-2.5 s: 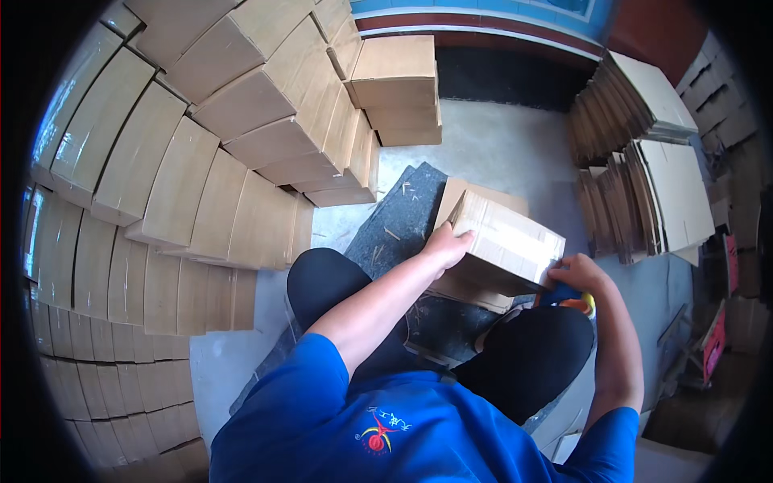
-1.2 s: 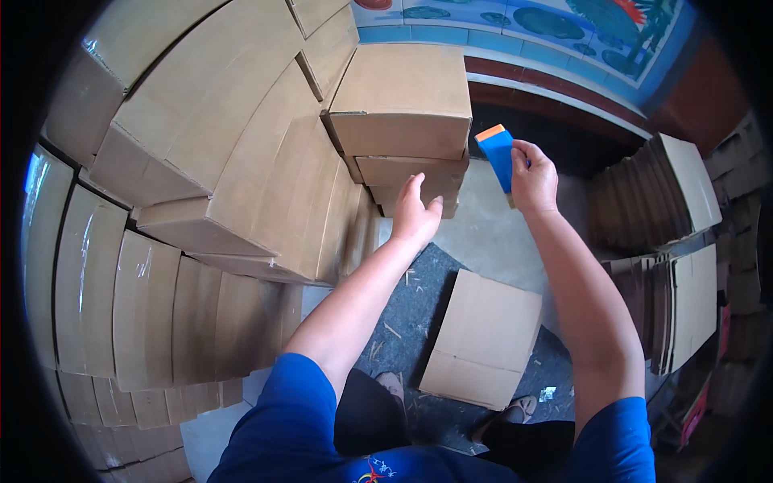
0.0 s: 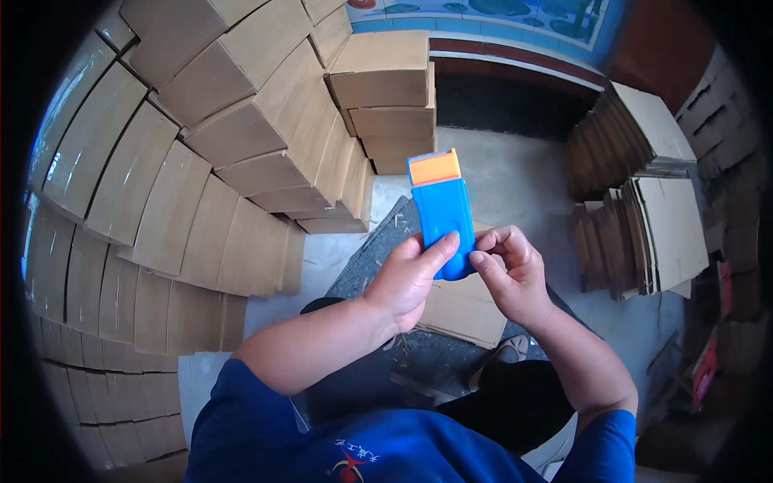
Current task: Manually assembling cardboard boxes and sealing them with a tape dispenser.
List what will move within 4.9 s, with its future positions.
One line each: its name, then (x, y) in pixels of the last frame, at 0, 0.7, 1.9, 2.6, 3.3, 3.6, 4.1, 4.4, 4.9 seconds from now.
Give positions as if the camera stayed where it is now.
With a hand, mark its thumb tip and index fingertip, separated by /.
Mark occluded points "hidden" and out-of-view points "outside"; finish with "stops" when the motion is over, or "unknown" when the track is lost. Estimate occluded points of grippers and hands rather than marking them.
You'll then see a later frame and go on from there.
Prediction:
blue and orange tape dispenser: (442, 215) (383, 175) (367, 166) (380, 176) (359, 188) (357, 186) (349, 174) (351, 187) (359, 179)
assembled cardboard box: (380, 69) (377, 68) (386, 78) (376, 71) (371, 74) (377, 70) (509, 176) (489, 219) (456, 158)
assembled cardboard box: (393, 122) (393, 122) (393, 122) (393, 122) (393, 122) (393, 122) (393, 122) (393, 122) (393, 96)
left hand: (456, 233)/(462, 232) (378, 189)/(402, 188) (361, 176)/(384, 179) (372, 186)/(394, 190) (350, 199)/(373, 205) (343, 196)/(372, 204) (340, 184)/(368, 185) (347, 195)/(369, 204) (352, 185)/(371, 194)
right hand: (473, 252)/(480, 246) (384, 92)/(402, 59) (448, 41)/(449, 44) (424, 54)/(427, 72) (416, 50)/(425, 69) (429, 42)/(430, 60) (574, 210)/(559, 215) (528, 221)/(543, 217) (421, 150)/(411, 152)

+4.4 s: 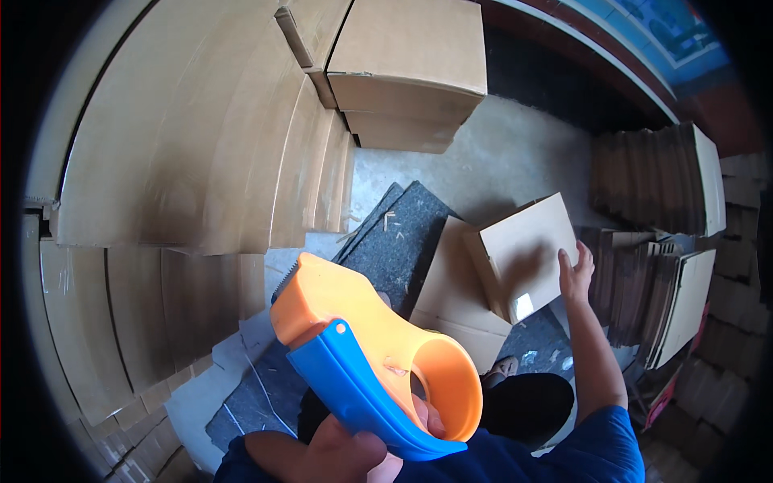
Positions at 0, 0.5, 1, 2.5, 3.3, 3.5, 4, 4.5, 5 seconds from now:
blue and orange tape dispenser: (368, 360) (379, 321) (363, 274) (438, 402) (328, 417) (331, 402) (418, 439) (568, 425) (652, 402)
assembled cardboard box: (522, 257) (531, 222) (531, 222) (539, 262) (417, 14) (408, 15) stops
cardboard box folded from a flat blank: (457, 296) (457, 296) (457, 296) (457, 296) (457, 296) (457, 296) (457, 296) (457, 296) (480, 312)
assembled cardboard box: (407, 54) (417, 40) (410, 47) (383, 91) stops
left hand: (378, 430)/(409, 405) (379, 387)/(408, 373) (354, 325)/(403, 325) (439, 477)/(466, 432) (328, 478)/(376, 453) (333, 473)/(369, 447) outside/(454, 439) (544, 473)/(545, 447) (462, 336)/(451, 323)
right hand: (559, 254)/(575, 248) (442, 133)/(427, 134) (460, 14)/(461, 2) (488, 236)/(487, 235) (321, 46)/(314, 37) (361, 114)/(342, 79) (488, 267)/(481, 253) (550, 458)/(557, 443) (651, 430)/(649, 415)

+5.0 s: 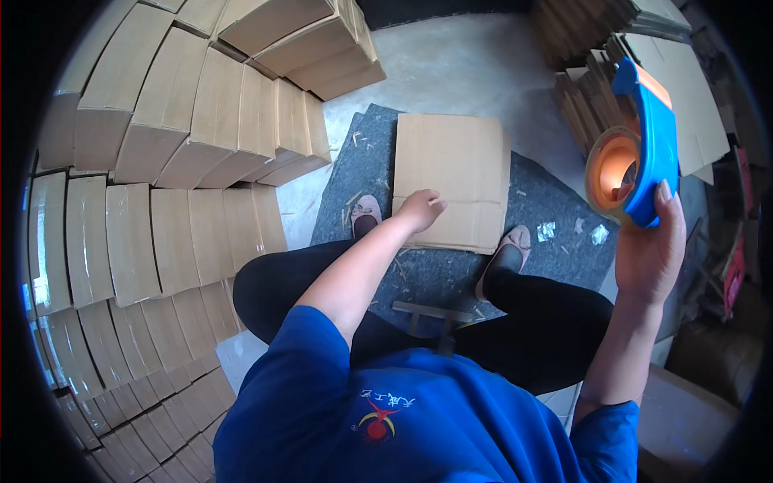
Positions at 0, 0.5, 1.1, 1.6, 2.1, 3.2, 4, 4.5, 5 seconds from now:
blue and orange tape dispenser: (636, 145) (640, 166) (554, 196) (504, 232) (495, 226) (496, 268) (527, 250) (521, 247) (515, 244)
cardboard box folded from a flat blank: (451, 181) (452, 185) (459, 177) (472, 200) (457, 209) (445, 198) (455, 197) (456, 201) (437, 193)
left hand: (437, 206)/(429, 201) (424, 230)/(398, 217) (425, 209)/(423, 202) (473, 242)/(458, 220) (457, 205)/(454, 205) (452, 259)/(446, 251) (467, 164)/(477, 135) (430, 175)/(417, 144) (455, 193)/(435, 159)
right hand: (673, 196)/(652, 172) (688, 234)/(658, 196) (576, 191)/(582, 151) (465, 198)/(495, 213) (466, 203)/(481, 203) (472, 231)/(481, 235) (473, 225)/(482, 239) (480, 228)/(485, 236) (446, 244)/(470, 195)

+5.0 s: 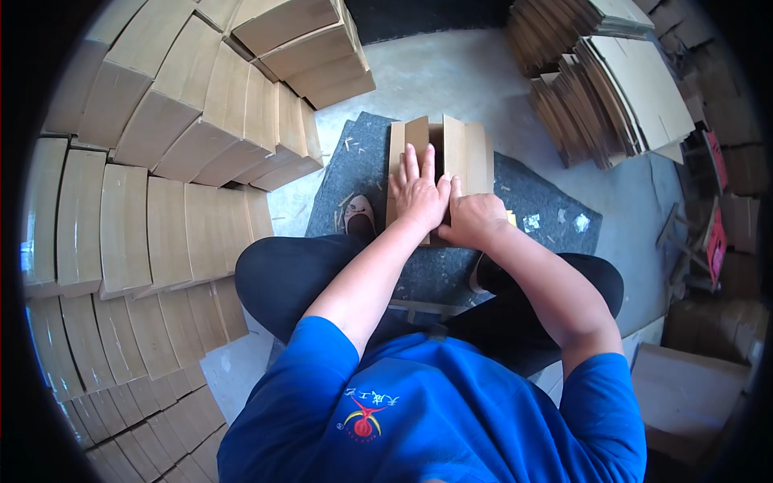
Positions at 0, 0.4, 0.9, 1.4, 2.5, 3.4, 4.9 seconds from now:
blue and orange tape dispenser: (508, 220) (493, 247) (484, 170) (481, 170) (503, 133) (476, 142) (480, 143)
cardboard box folded from a flat blank: (435, 175) (440, 179) (440, 182) (436, 197) (448, 171) (444, 187) (444, 187)
left hand: (449, 178)/(429, 149) (447, 180)/(435, 149) (446, 187)/(436, 155) (442, 185)/(433, 151) (441, 173)/(436, 159) (434, 122)/(445, 123) (450, 132)/(443, 137)
right hand: (444, 224)/(463, 179) (453, 224)/(469, 187) (455, 157)/(464, 124) (449, 156)/(462, 131) (504, 129)/(507, 117) (489, 124)/(499, 138) (488, 131)/(499, 143)

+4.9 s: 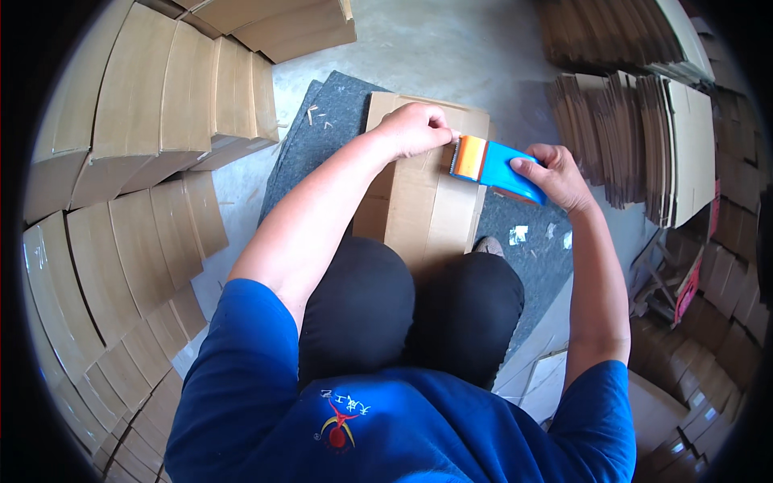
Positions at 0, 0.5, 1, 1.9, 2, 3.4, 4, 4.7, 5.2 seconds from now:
blue and orange tape dispenser: (498, 169) (563, 192) (494, 179) (581, 270) (577, 279) (489, 273) (508, 285) (453, 298) (406, 320)
cardboard box folded from a flat blank: (432, 203) (432, 203) (425, 198) (429, 307) (429, 307) (439, 197) (436, 224) (433, 221) (432, 215)
left hand: (456, 137)/(445, 137) (457, 136)/(441, 140) (443, 127)/(433, 134) (535, 166)/(557, 222) (534, 181)/(557, 235) (382, 231)/(378, 231) (444, 289)/(438, 239) (443, 289)/(440, 238) (446, 169)/(447, 131)
right hand: (514, 161)/(520, 173) (567, 189)/(579, 197) (496, 177)/(517, 174) (614, 301)/(620, 256) (609, 311)/(618, 265) (497, 274)/(513, 266) (515, 288)/(531, 279) (450, 282)/(462, 274) (403, 314)/(416, 297)

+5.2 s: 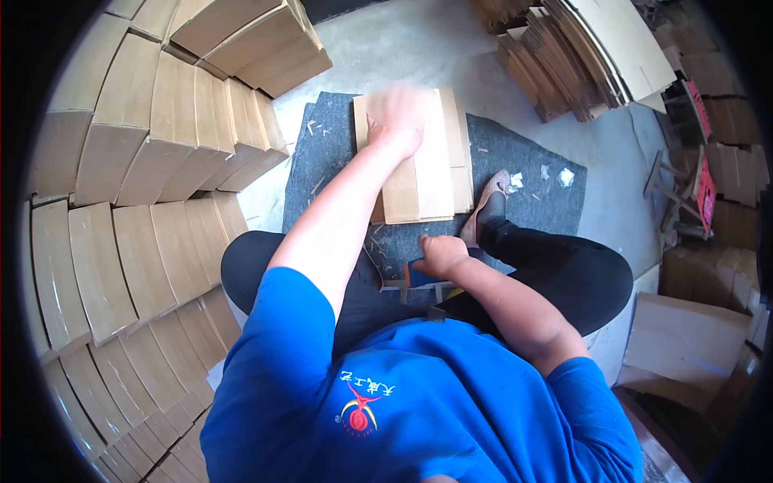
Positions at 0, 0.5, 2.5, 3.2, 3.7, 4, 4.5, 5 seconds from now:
blue and orange tape dispenser: (425, 273) (500, 197) (447, 142) (441, 146) (514, 150) (527, 157) (524, 158) (536, 165)
cardboard box folded from a flat blank: (417, 159) (433, 157) (415, 156) (425, 158) (431, 155) (436, 155) stops
left hand: (415, 120)/(408, 94) (383, 144)/(361, 150) (353, 140)/(355, 130) (389, 138)/(376, 142) (372, 135)/(373, 141) (369, 136)/(371, 144) (492, 180)/(470, 131) (506, 187)/(492, 130)
right hand: (420, 265)/(430, 251) (507, 182)/(508, 173) (447, 133)/(465, 126) (442, 138)/(463, 130) (514, 143)/(532, 142) (528, 153)/(542, 149) (524, 154)/(539, 151) (538, 161)/(549, 160)

